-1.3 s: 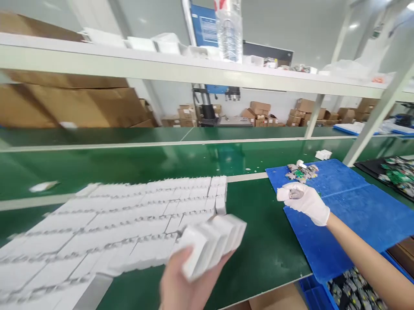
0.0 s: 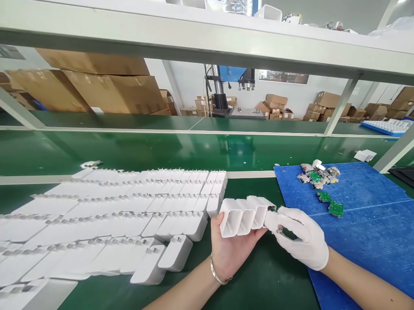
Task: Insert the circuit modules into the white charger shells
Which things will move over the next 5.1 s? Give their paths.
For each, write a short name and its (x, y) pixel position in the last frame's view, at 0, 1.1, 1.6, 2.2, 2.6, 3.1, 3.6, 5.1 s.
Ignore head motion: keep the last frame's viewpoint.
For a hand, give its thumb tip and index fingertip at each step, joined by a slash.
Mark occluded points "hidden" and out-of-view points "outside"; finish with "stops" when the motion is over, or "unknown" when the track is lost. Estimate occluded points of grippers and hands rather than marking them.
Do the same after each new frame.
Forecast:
bunch of four white charger shells: (246, 216) (253, 219) (250, 219) (247, 221) (252, 222) (252, 217) stops
green circuit module with grey padding: (324, 197) (324, 197) (324, 197) (324, 197) (324, 197) hidden hidden (289, 227)
left hand: (225, 207)/(240, 208) (239, 207)/(256, 207) (230, 208)/(249, 208) (224, 218)/(243, 202) (230, 209)/(251, 207) (235, 207)/(248, 205) (237, 209)/(250, 207) (236, 207)/(252, 207)
right hand: (281, 226)/(273, 220) (274, 217)/(266, 201) (274, 227)/(272, 215) (277, 228)/(272, 221) (282, 216)/(275, 194) (313, 191)/(322, 193) (305, 191)/(301, 188) (296, 234)/(290, 222)

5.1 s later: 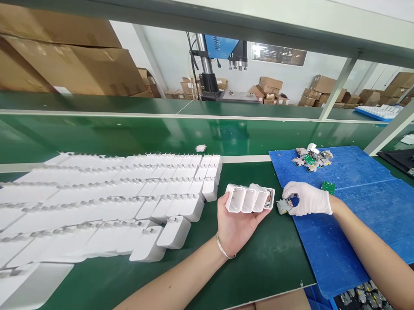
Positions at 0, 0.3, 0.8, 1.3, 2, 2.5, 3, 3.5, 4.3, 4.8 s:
circuit module with grey-white padding: (269, 198) (268, 197) (265, 194) (264, 193) (265, 190) (267, 191) (270, 193) (272, 195) (266, 196) (267, 198)
green circuit module with grey padding: (284, 206) (278, 183) (281, 192) (284, 198) (267, 203) (265, 203) (266, 203) (264, 201) (257, 197) (258, 199)
green circuit module with white padding: (201, 148) (201, 148) (201, 148) (201, 148) (201, 148) (201, 148) (201, 148) (201, 148) (276, 143) (267, 157)
right hand: (290, 212)/(284, 201) (291, 188)/(291, 192) (272, 193)/(269, 175) (287, 192)/(285, 182) (270, 207)/(269, 194) (269, 207)/(268, 196) (267, 206)/(267, 193) (265, 196)/(262, 187) (274, 142)/(276, 140) (264, 161)/(265, 150)

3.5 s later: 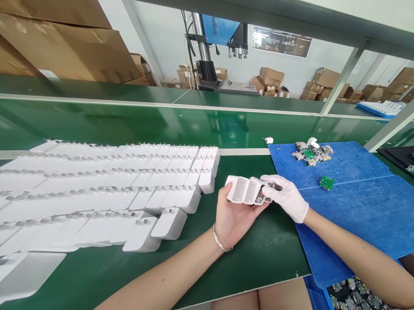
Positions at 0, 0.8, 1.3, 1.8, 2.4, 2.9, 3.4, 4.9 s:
bunch of four white charger shells: (249, 190) (245, 189) (246, 191) (247, 191) (243, 190) (237, 188) (238, 192) (240, 193)
green circuit module with grey padding: (261, 195) (254, 190) (255, 192) (257, 194) (254, 192) hidden hidden hidden
green circuit module with white padding: (268, 139) (276, 137) (266, 150) (262, 161) (256, 172) (247, 194) (248, 199) (246, 201)
left hand: (235, 180)/(249, 180) (231, 179)/(247, 179) (232, 180)/(247, 179) (231, 182)/(248, 180) (226, 181)/(243, 178) (223, 182)/(238, 179) (224, 184)/(243, 182) (225, 185)/(245, 187)
right hand: (263, 190)/(260, 180) (273, 135)/(276, 133) (262, 155)/(264, 143) (259, 161)/(262, 160) (256, 176)/(257, 170) (256, 199)/(250, 187) (260, 201)/(250, 195) (258, 206)/(251, 206)

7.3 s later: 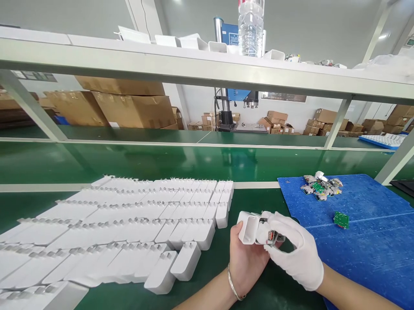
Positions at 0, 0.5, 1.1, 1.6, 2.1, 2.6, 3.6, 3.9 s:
bunch of four white charger shells: (257, 229) (256, 231) (260, 229) (273, 239) (262, 228) (262, 227) (268, 228) (268, 228)
circuit module with grey-white padding: hidden hidden hidden (293, 253) hidden hidden (287, 233) (287, 234)
green circuit module with grey padding: hidden hidden hidden (282, 253) (272, 237) (274, 236) stops
green circuit module with white padding: (265, 233) (266, 240) (266, 233) (274, 241) (262, 227) stops
left hand: (248, 218)/(264, 219) (247, 222)/(261, 224) (248, 219)/(263, 219) (261, 221)/(284, 223) (255, 216)/(268, 223) (256, 217)/(268, 225) (257, 217)/(267, 218) (257, 216)/(268, 219)
right hand: (272, 241)/(264, 227) (267, 251)/(255, 239) (270, 240)/(264, 223) (270, 243)/(262, 230) (278, 233)/(266, 221) (268, 246)/(258, 241) (367, 219)/(367, 211) (362, 232)/(353, 213)

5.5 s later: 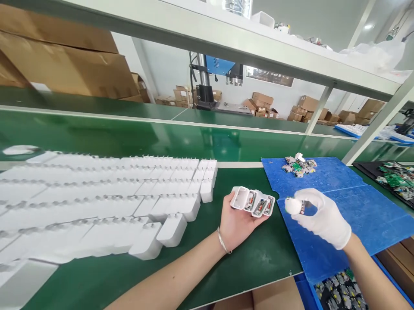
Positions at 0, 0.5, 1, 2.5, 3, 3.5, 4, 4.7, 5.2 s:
bunch of four white charger shells: (252, 201) (246, 203) (246, 202) (247, 201) (253, 205) (253, 202) (256, 201) (245, 198) (243, 198)
green circuit module with white padding: (294, 206) (250, 205) (245, 210) (244, 210) (246, 216) (247, 211) (240, 201) (241, 201) (236, 199)
left hand: (241, 191)/(254, 193) (240, 196)/(254, 196) (242, 197)/(257, 196) (243, 196)/(257, 195) (242, 200)/(259, 199) (243, 198)/(258, 199) (243, 192)/(258, 188) (240, 191)/(257, 193) (239, 191)/(255, 193)
right hand: (295, 212)/(295, 201) (256, 211)/(255, 202) (253, 215)/(253, 203) (255, 211)/(252, 196) (255, 228)/(248, 212) (256, 218)/(252, 212) (246, 208)/(236, 200) (245, 207)/(246, 201) (245, 203)/(242, 202)

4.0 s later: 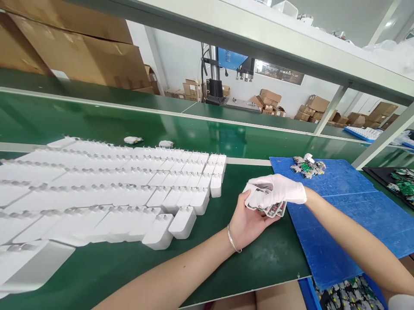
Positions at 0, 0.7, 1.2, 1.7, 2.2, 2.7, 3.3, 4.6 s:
bunch of four white charger shells: (265, 199) (255, 196) (253, 196) (265, 200) (264, 201) (256, 200) (254, 199) (266, 204)
left hand: (253, 189)/(268, 187) (249, 188)/(267, 192) (249, 188)/(265, 192) (252, 190)/(268, 190) (252, 188)/(270, 186) (250, 191)/(264, 198) (250, 192)/(266, 196) (254, 190)/(270, 188)
right hand: (257, 206)/(247, 197) (255, 204)/(256, 199) (255, 201)/(252, 200) (260, 195)/(253, 179) (257, 209)/(243, 191) (253, 217)/(256, 202) (253, 213)/(253, 202) (253, 208)/(241, 195)

